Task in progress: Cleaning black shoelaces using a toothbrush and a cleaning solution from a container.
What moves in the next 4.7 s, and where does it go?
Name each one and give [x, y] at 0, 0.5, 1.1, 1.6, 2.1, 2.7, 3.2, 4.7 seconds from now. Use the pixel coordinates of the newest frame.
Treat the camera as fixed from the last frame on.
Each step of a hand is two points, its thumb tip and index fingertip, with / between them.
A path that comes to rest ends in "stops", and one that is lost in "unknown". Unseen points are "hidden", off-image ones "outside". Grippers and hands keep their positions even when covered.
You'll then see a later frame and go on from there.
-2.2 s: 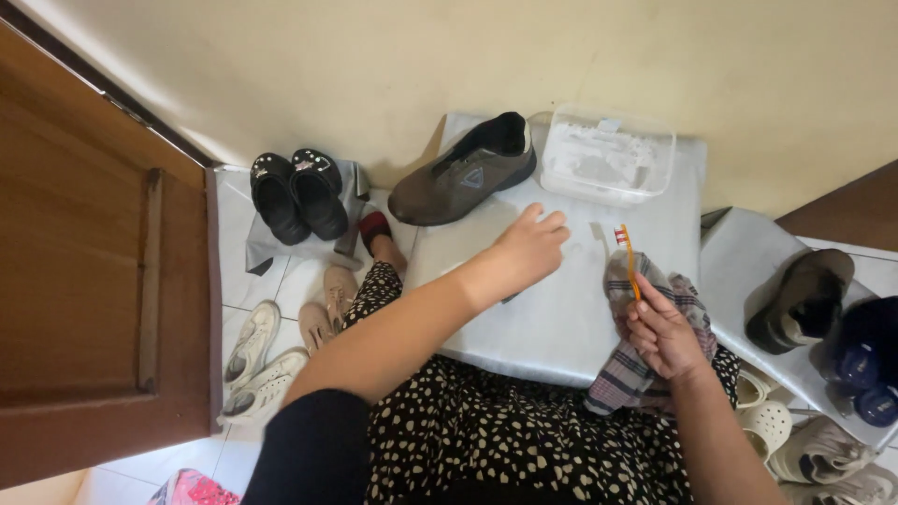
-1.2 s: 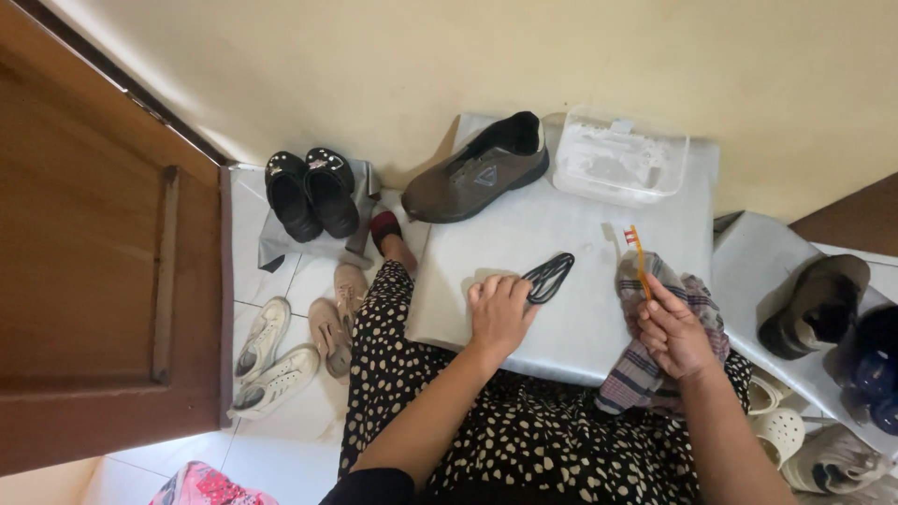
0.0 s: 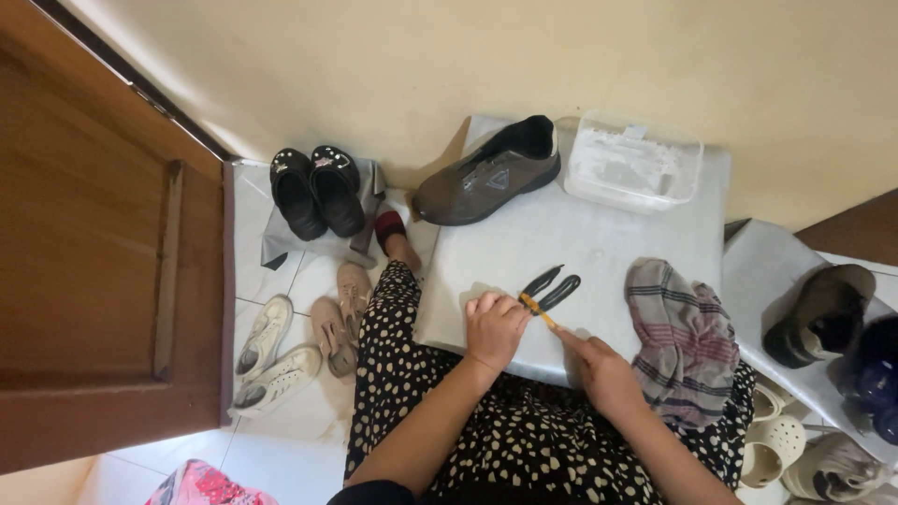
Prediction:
orange toothbrush: [547, 320] [573, 300] [556, 319] [560, 322] [584, 299] [572, 308] stops
right hand: [570, 359]/[555, 331] [597, 334]/[587, 313] [589, 370]/[573, 334] [582, 356]/[576, 332] [611, 346]/[599, 321] [591, 339]/[585, 317] [603, 347]/[588, 312] [596, 346]/[585, 319]

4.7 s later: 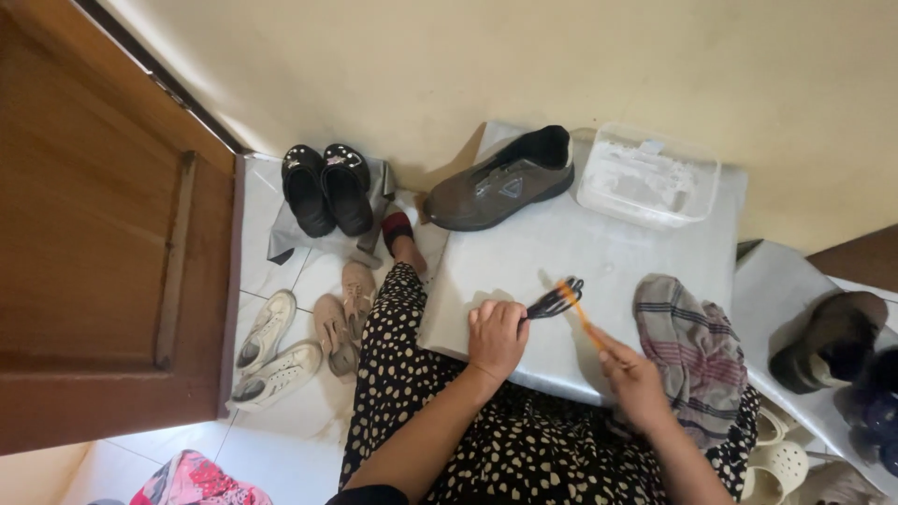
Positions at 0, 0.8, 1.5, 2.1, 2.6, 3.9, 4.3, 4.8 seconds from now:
orange toothbrush: [581, 316] [581, 314] [589, 317] [585, 313] [586, 317] [578, 312] [566, 325] [563, 328]
right hand: [602, 359]/[592, 331] [610, 360]/[597, 331] [619, 355]/[603, 333] [612, 350]/[597, 329] [614, 362]/[603, 337] [597, 355]/[585, 331] [591, 376]/[579, 347] [585, 366]/[574, 340]

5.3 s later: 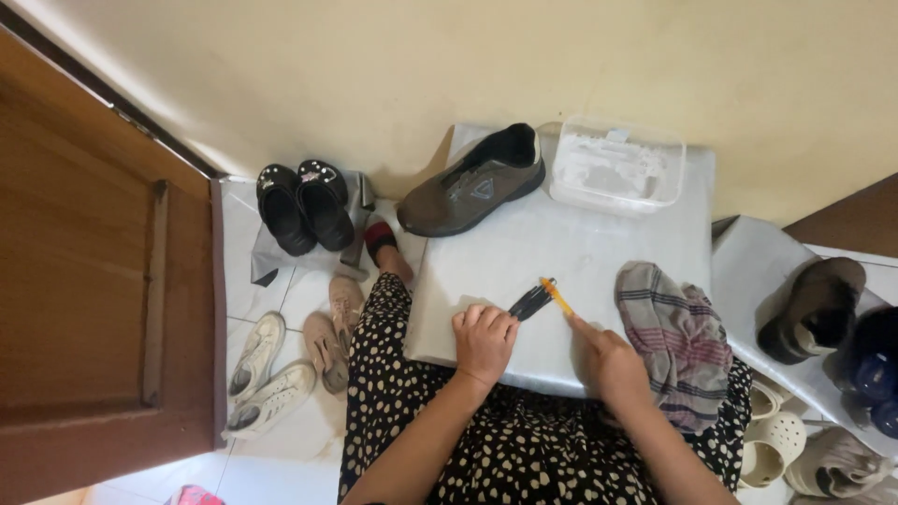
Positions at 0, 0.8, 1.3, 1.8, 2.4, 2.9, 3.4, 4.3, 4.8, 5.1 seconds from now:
orange toothbrush: [564, 306] [568, 303] [534, 334] [560, 313] [548, 323] [541, 323] [558, 315] [560, 306] stops
right hand: [591, 347]/[572, 319] [591, 349]/[581, 332] [567, 378]/[545, 350] [584, 355]/[568, 328] [577, 362]/[560, 339] [569, 362]/[555, 342] [577, 352]/[563, 329] [572, 342]/[559, 320] [570, 349]/[559, 325] [571, 352]/[563, 327]

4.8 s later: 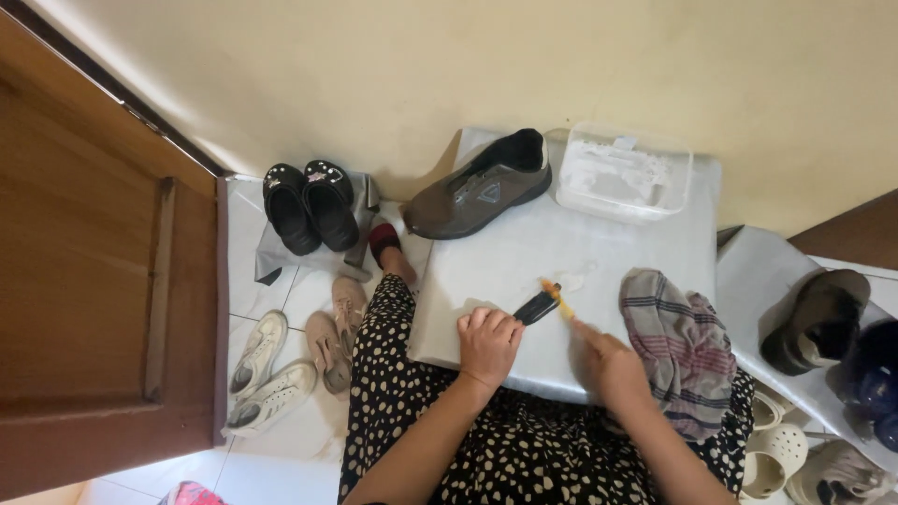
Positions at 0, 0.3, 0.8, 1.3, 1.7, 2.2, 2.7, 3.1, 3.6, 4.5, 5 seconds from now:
orange toothbrush: [565, 310] [570, 310] [569, 308] [542, 338] [543, 337] [564, 311] [572, 306] [576, 306] [559, 316] [544, 332] [564, 318]
right hand: [574, 353]/[564, 329] [575, 356]/[568, 331] [587, 356]/[582, 328] [576, 371]/[562, 355] [577, 370]/[564, 357] [588, 352]/[573, 332] [595, 349]/[579, 325] [598, 352]/[585, 330] [580, 363]/[569, 348] [578, 365]/[563, 347] [587, 355]/[575, 334]

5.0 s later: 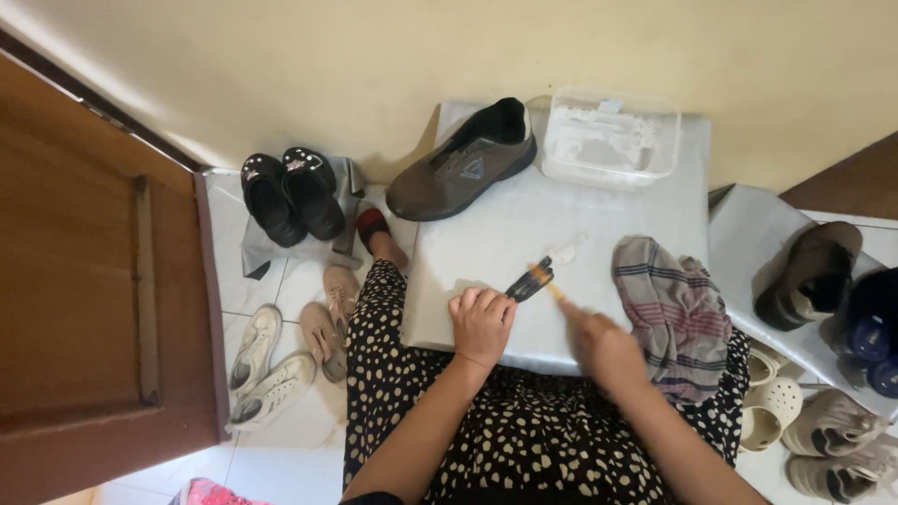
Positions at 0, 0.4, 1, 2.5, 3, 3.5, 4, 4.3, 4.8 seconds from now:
orange toothbrush: [556, 293] [614, 260] [617, 258] [558, 282] [541, 307] [564, 283] [529, 314] [535, 307] [541, 305]
black shoelace bundle: [525, 285] [527, 281] [541, 272] [529, 283] [536, 281] stops
left hand: [514, 298]/[512, 303] [513, 308]/[511, 297] [523, 291]/[524, 286] [516, 302]/[510, 304] [512, 303]/[504, 302] stops
right hand: [580, 329]/[567, 309] [628, 299]/[623, 271] [632, 297]/[630, 268] [579, 328]/[567, 308] [574, 337]/[559, 314] [584, 329]/[573, 306] [561, 341]/[554, 329] [567, 340]/[560, 333] [574, 333]/[553, 311]

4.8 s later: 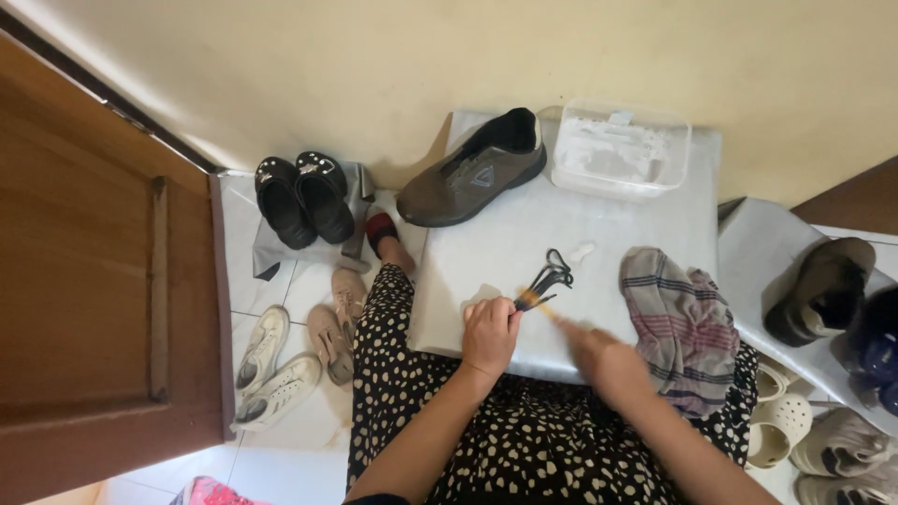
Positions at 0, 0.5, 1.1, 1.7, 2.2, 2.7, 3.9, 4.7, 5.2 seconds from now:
orange toothbrush: [550, 314] [580, 292] [545, 323] [568, 291] [543, 321] [574, 292] [642, 263] [640, 263] [540, 315]
black shoelace bundle: [543, 283] [543, 288] [545, 284] [540, 285] [546, 280] [542, 286] [581, 265] [581, 264] [553, 268]
left hand: [522, 313]/[512, 312] [521, 314]/[513, 314] [521, 312]/[513, 312] [521, 312]/[514, 312] [523, 311]/[514, 311] [521, 312]/[513, 311] [594, 228]/[591, 226] [546, 275]/[553, 270] [516, 311]/[512, 305]
right hand: [583, 343]/[563, 320] [597, 337]/[590, 321] [576, 354]/[573, 348] [589, 337]/[579, 317] [573, 351]/[565, 339] [592, 331]/[579, 313] [658, 302]/[655, 272] [657, 301]/[652, 272] [570, 344]/[556, 327]

